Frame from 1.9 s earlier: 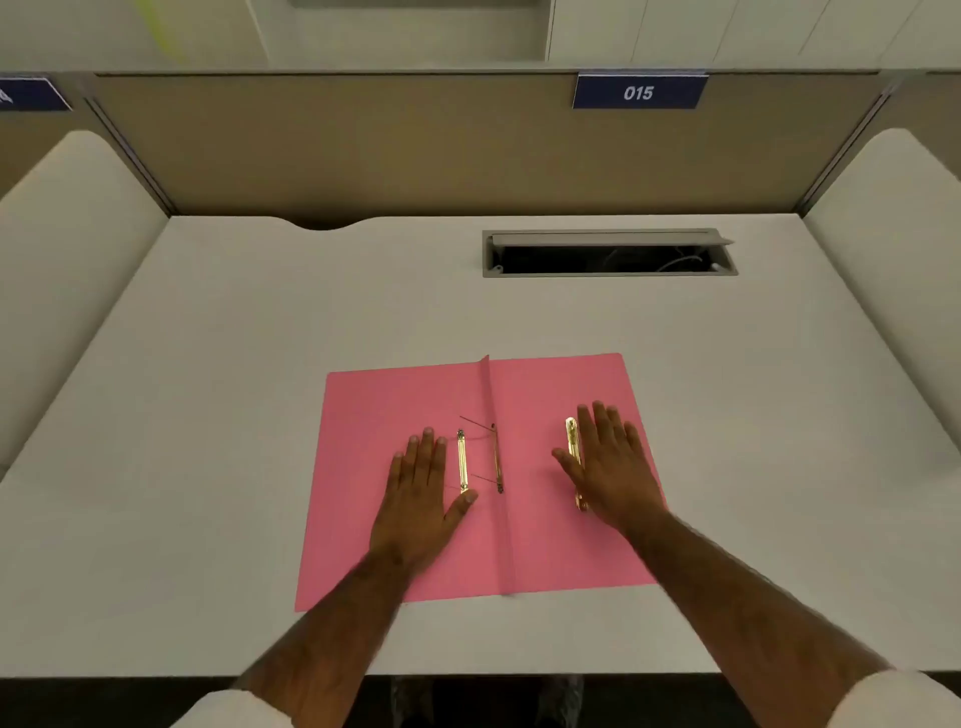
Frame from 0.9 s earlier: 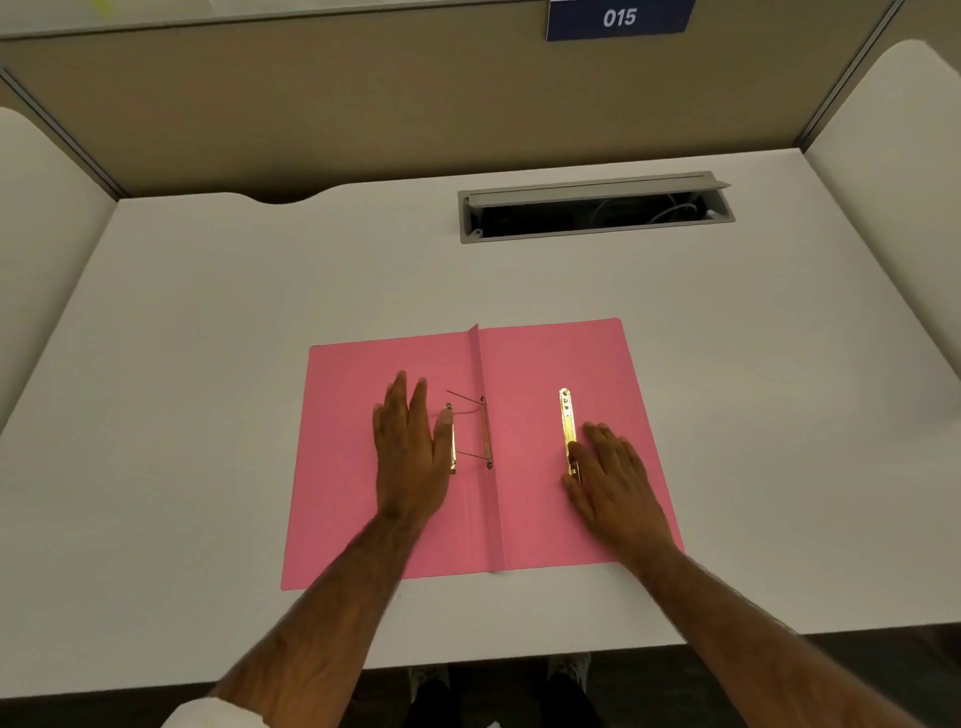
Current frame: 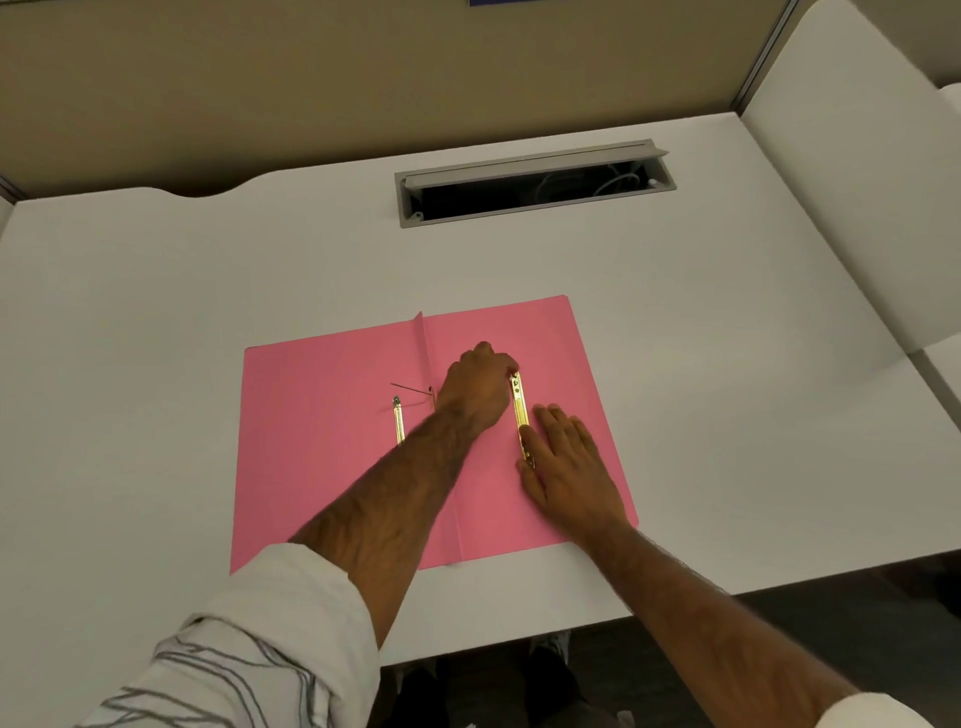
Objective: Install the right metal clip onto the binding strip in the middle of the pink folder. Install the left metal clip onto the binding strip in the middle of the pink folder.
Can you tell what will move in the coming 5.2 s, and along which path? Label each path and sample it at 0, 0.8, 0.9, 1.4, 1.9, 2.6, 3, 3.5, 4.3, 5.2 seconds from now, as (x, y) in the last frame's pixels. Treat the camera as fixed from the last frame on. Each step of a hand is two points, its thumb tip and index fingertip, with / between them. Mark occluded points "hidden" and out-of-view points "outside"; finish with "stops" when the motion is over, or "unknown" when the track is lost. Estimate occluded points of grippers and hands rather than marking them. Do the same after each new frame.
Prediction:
long gold metal clip: (521, 414) (435, 412) (412, 411) (389, 419) (394, 419) (402, 418) (407, 415) (408, 418) (432, 427) (449, 432)
left hand: (503, 376)/(513, 366) (409, 377)/(412, 372) (395, 394)/(400, 394) (381, 408)/(389, 410) (386, 409)/(394, 409) (397, 407)/(400, 408) (402, 402)/(405, 405) (403, 408)/(406, 408) (424, 416)/(428, 418) (448, 436)/(439, 373)
right hand: (523, 460)/(527, 425) (451, 432)/(443, 421) (426, 432)/(418, 421) (412, 396)/(411, 389) (410, 389)/(401, 388) (433, 456)/(417, 446) (432, 449)/(420, 444) (439, 445)/(423, 435) (451, 427)/(452, 426) (461, 437)/(453, 431)

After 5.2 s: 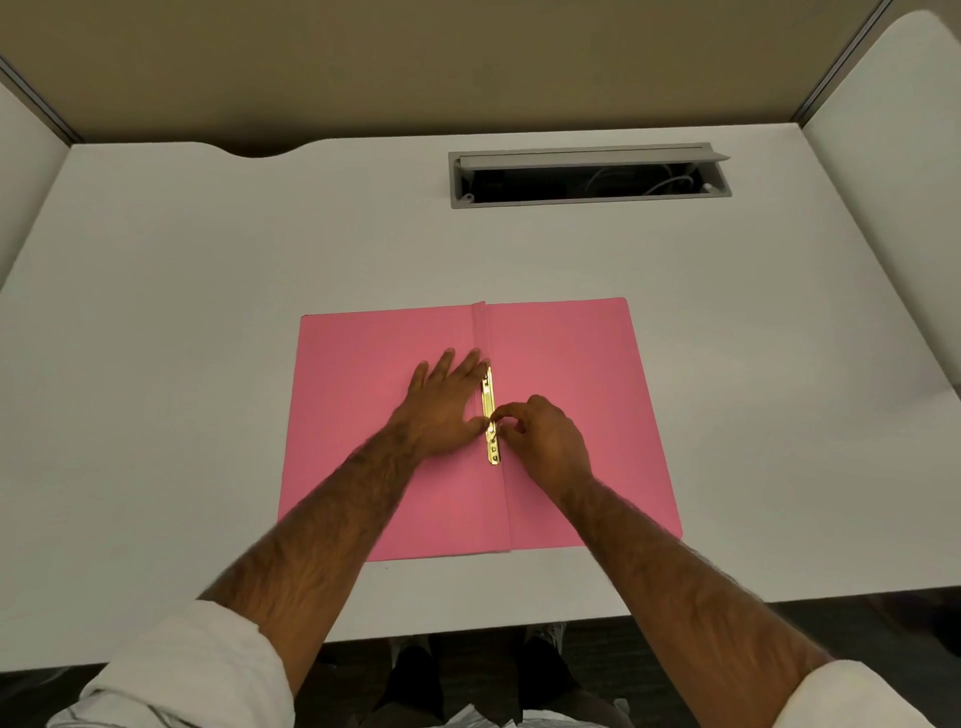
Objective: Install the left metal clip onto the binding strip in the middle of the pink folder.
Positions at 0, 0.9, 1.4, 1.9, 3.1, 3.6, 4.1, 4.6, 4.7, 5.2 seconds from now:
left hand: (488, 419)/(483, 356) (497, 462)/(480, 358) (496, 460)/(479, 356) (482, 441)/(484, 405) (488, 427)/(495, 415) (488, 431)/(493, 419) (489, 432)/(496, 418) (488, 428)/(499, 415) stops
right hand: (501, 421)/(492, 414) (496, 445)/(490, 440) (510, 464)/(499, 454) (508, 459)/(501, 453) (500, 479)/(500, 467) (514, 386)/(510, 376) (500, 375)/(499, 377) (492, 368)/(496, 369) (496, 364)/(495, 366) (495, 361)/(492, 364)

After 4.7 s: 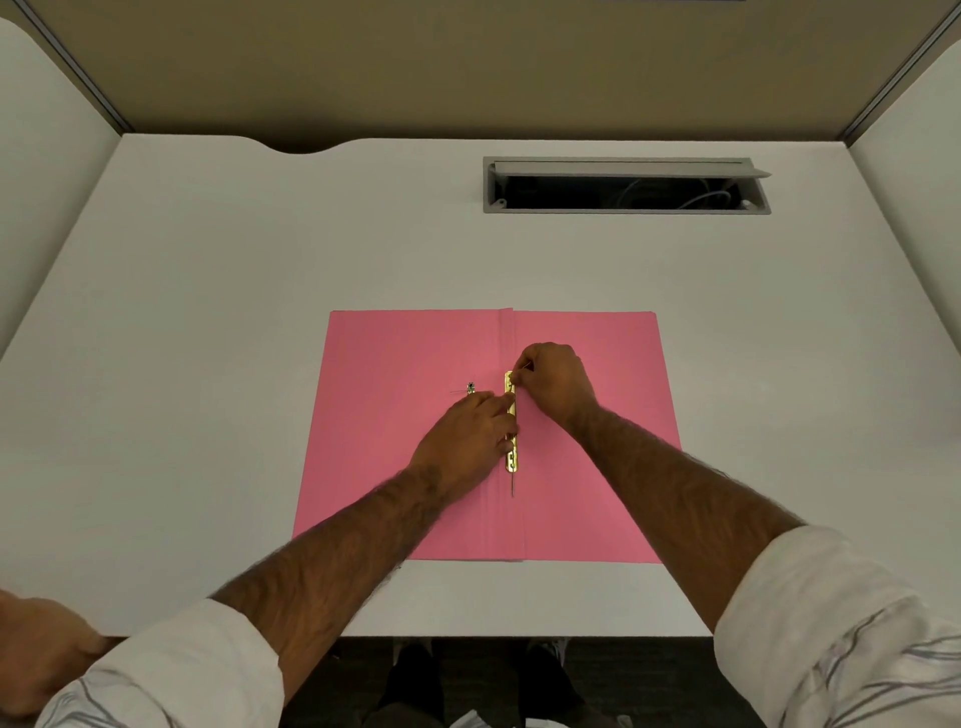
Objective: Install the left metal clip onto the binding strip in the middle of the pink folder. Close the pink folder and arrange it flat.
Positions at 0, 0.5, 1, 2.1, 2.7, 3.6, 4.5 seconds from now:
pink folder: (500, 431) (500, 431) (500, 431) (500, 431) (503, 435) (498, 385) (597, 369)
left hand: (509, 433)/(519, 422) (507, 431)/(515, 422) (507, 434)/(515, 422) (438, 424)/(436, 399) (328, 331)/(330, 304) (272, 212)/(366, 245) (621, 328)/(596, 279)
right hand: (519, 372)/(518, 373) (518, 368)/(515, 371) (510, 368)/(515, 367) (552, 409)/(590, 366) (552, 407)/(590, 364) (553, 341)/(574, 318) (658, 288)/(598, 290)

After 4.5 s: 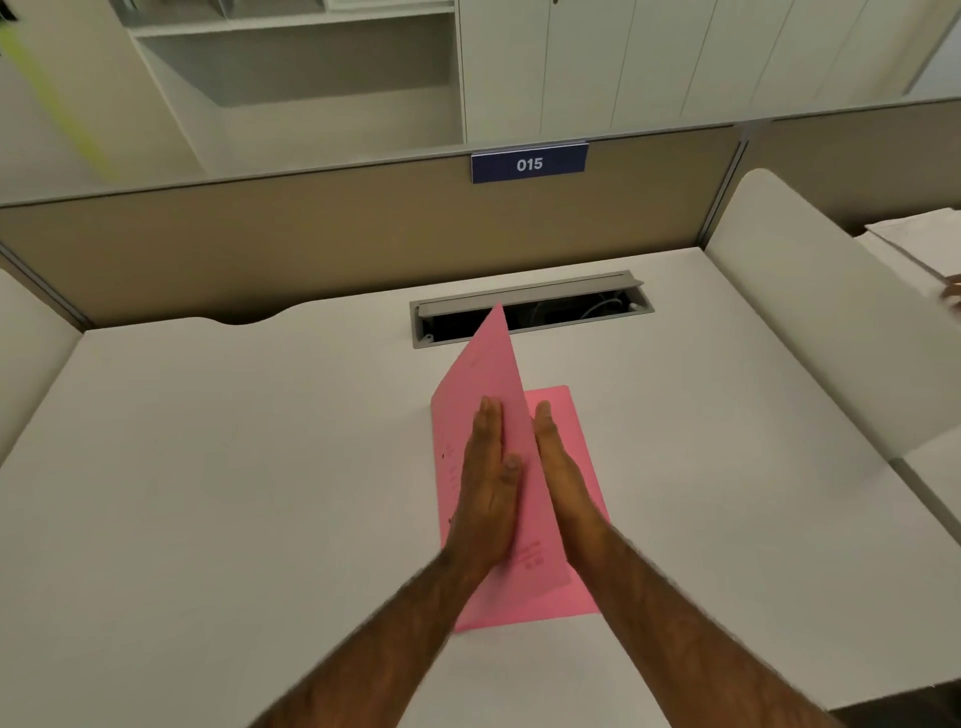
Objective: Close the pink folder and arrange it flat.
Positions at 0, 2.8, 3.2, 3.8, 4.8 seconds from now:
pink folder: (508, 483) (508, 434) (432, 398) (336, 352) (349, 364)

